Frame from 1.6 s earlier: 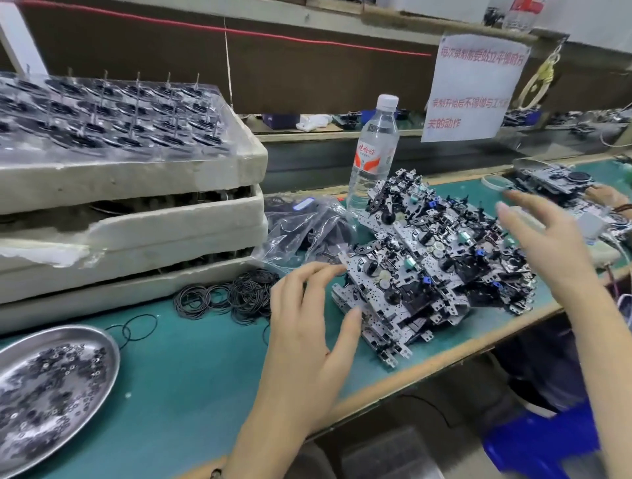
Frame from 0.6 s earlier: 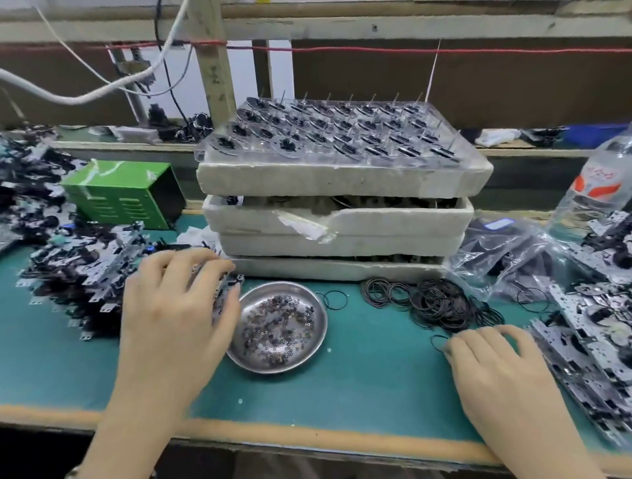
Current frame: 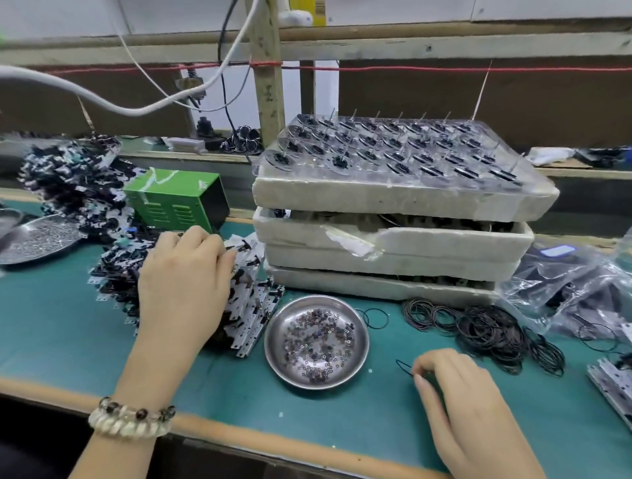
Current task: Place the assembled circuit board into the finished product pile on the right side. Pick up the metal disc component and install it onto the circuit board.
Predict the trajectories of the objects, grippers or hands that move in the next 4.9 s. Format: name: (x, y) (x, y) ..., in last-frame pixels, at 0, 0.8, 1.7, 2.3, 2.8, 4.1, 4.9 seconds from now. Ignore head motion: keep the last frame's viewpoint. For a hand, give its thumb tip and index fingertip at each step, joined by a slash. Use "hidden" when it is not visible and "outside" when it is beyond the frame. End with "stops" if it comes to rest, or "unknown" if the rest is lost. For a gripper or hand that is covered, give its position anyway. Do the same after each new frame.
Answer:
metal mechanism circuit board: (229, 281) (347, 335) (454, 387) stops
metal disc with spindle: (340, 163) (340, 163) (340, 163) (344, 160) (338, 159) (444, 366) (455, 365)
thin black rubber belt: (407, 368) (513, 353) (488, 363) (486, 363) (483, 363) (471, 368) (482, 370)
left hand: (224, 253)/(211, 267) (353, 287)/(323, 326) (398, 249)/(395, 253) (320, 144)/(314, 161) (326, 126)/(306, 134) (427, 334)/(431, 357) (440, 338)/(447, 358)
right hand: (424, 377)/(417, 380) (522, 343)/(514, 339) (500, 366)/(499, 352) (495, 359)/(496, 362) (491, 361)/(493, 353) (467, 359)/(480, 377) (480, 361)/(473, 382)

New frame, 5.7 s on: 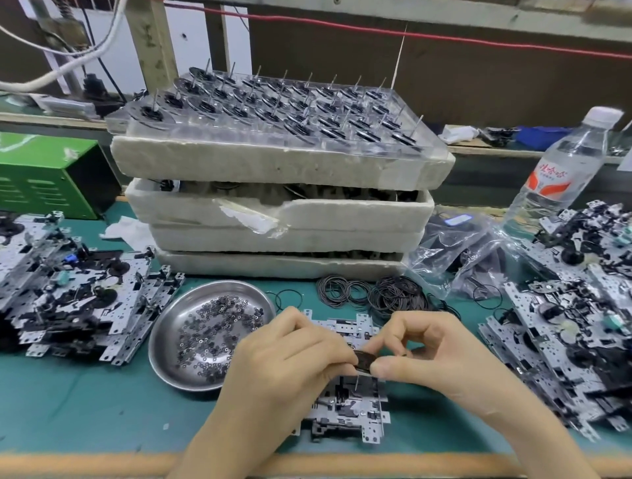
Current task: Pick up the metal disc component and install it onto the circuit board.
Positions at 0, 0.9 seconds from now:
metal mechanism circuit board: (346, 390) (347, 366)
metal disc with spindle: (362, 361) (366, 336)
left hand: (354, 350)/(346, 354) (305, 345)/(338, 367)
right hand: (370, 376)/(401, 366) (359, 354)/(396, 360)

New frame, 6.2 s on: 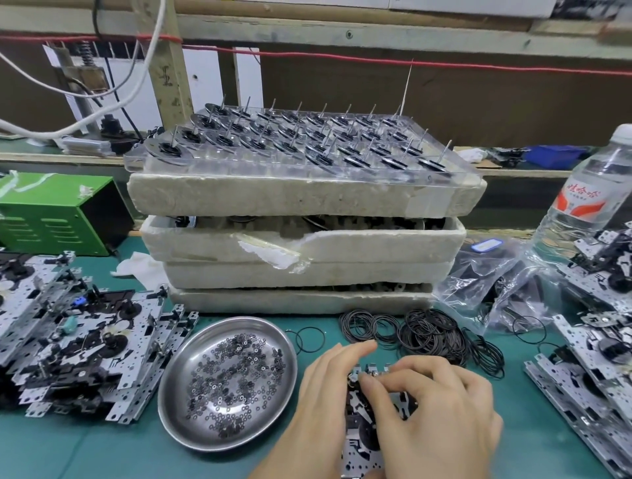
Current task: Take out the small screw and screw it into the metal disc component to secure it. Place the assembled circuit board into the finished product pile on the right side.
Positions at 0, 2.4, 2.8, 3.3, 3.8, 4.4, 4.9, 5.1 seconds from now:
metal mechanism circuit board: (370, 420) (429, 390) outside outside outside hidden hidden hidden
metal mechanism circuit board: (89, 344) (89, 344) (89, 344) (89, 344) (89, 344) (89, 344) (109, 342) (113, 339)
right hand: (348, 390)/(359, 397) (429, 473)/(442, 320) outside outside outside/(631, 259) (460, 374)/(448, 356) (437, 353)/(440, 357) (437, 352)/(440, 354)

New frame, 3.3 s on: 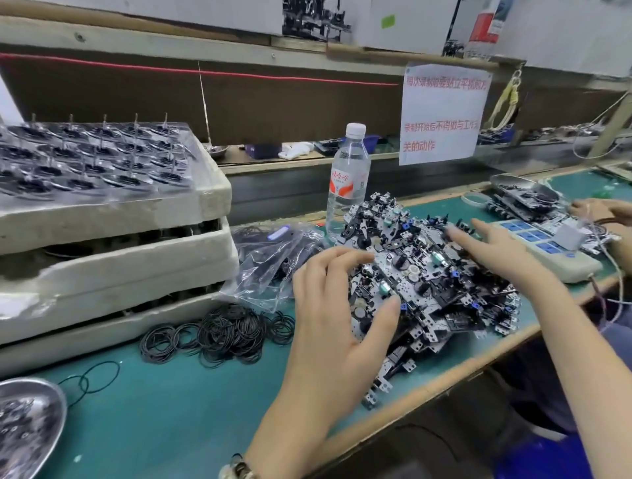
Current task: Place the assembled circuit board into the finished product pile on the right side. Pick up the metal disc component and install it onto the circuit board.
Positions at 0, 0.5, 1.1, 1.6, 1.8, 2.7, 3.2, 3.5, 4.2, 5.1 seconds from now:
metal mechanism circuit board: outside outside outside outside outside outside (145, 437) (177, 442) (182, 440) (182, 440)
metal disc with spindle: (74, 185) (74, 185) (74, 185) (74, 185) (74, 185) (74, 185) (74, 185) (74, 185) (36, 186) (48, 293)
thin black rubber belt: hidden hidden hidden (205, 355) (204, 354) (226, 349) (239, 343) (238, 331) (226, 346) (219, 350)
left hand: (395, 295)/(378, 259) (260, 330)/(250, 290) outside outside outside outside (90, 389)/(97, 431) (127, 427)/(130, 394) outside outside/(6, 283)
right hand: (444, 227)/(468, 220) (302, 260)/(302, 235) (255, 354)/(238, 343) (220, 345)/(228, 347) (217, 345)/(228, 345) (241, 350)/(245, 355) (257, 323)/(253, 330) (254, 324)/(252, 325) (240, 338)/(234, 339) (232, 338)/(233, 329)

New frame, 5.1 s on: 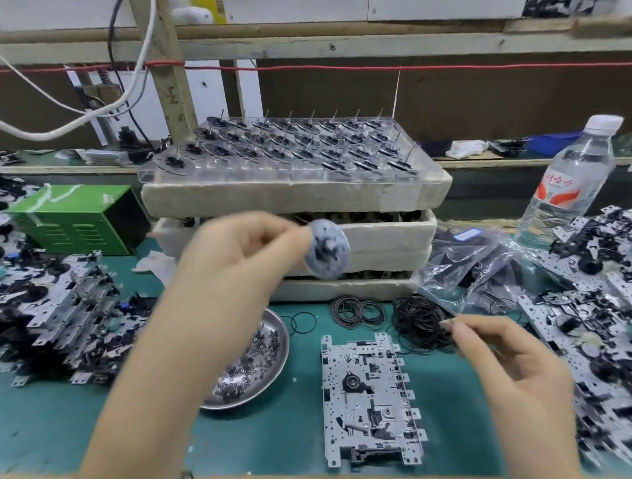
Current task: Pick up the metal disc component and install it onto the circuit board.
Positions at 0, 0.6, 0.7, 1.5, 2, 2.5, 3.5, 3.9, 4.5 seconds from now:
metal mechanism circuit board: (369, 398) (369, 398) (369, 398) (369, 398) (369, 398) (369, 398) (389, 408) (410, 409) (405, 411)
metal disc with spindle: (327, 248) (384, 396) (386, 402) (382, 379) (384, 381) (385, 381) (408, 380) (416, 368) (411, 369)
thin black rubber belt: (434, 336) (404, 397) (406, 401) hidden hidden hidden hidden hidden hidden
left hand: (333, 234)/(339, 234) (380, 392)/(368, 399) (389, 405)/(373, 408) (364, 366)/(366, 366) (363, 372)/(368, 373) (369, 367)/(373, 371) (372, 361)/(349, 383) (424, 351)/(411, 354) (426, 352)/(411, 356)
right hand: (452, 329)/(450, 320) (388, 392)/(410, 396) (405, 393)/(409, 397) (386, 396)/(435, 394) (395, 392)/(433, 381) (390, 388)/(436, 388) (406, 407)/(448, 409) (405, 388)/(438, 399) (379, 456)/(413, 436)

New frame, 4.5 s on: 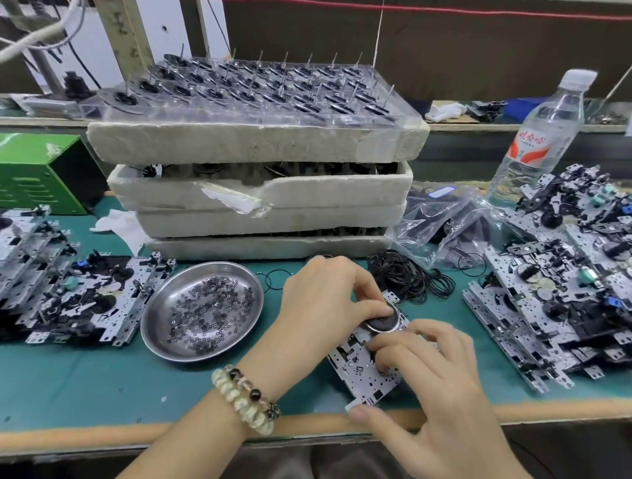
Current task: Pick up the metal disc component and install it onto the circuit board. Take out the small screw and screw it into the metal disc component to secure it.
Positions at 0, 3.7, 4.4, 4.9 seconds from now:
metal mechanism circuit board: (375, 356) (350, 335) (349, 342) (351, 337)
left hand: (397, 301)/(382, 305) (382, 391)/(346, 270) (378, 391)/(336, 269) (377, 390)/(336, 269)
right hand: (349, 392)/(382, 375) (350, 274)/(352, 278) (323, 315)/(331, 319) (320, 315)/(334, 322)

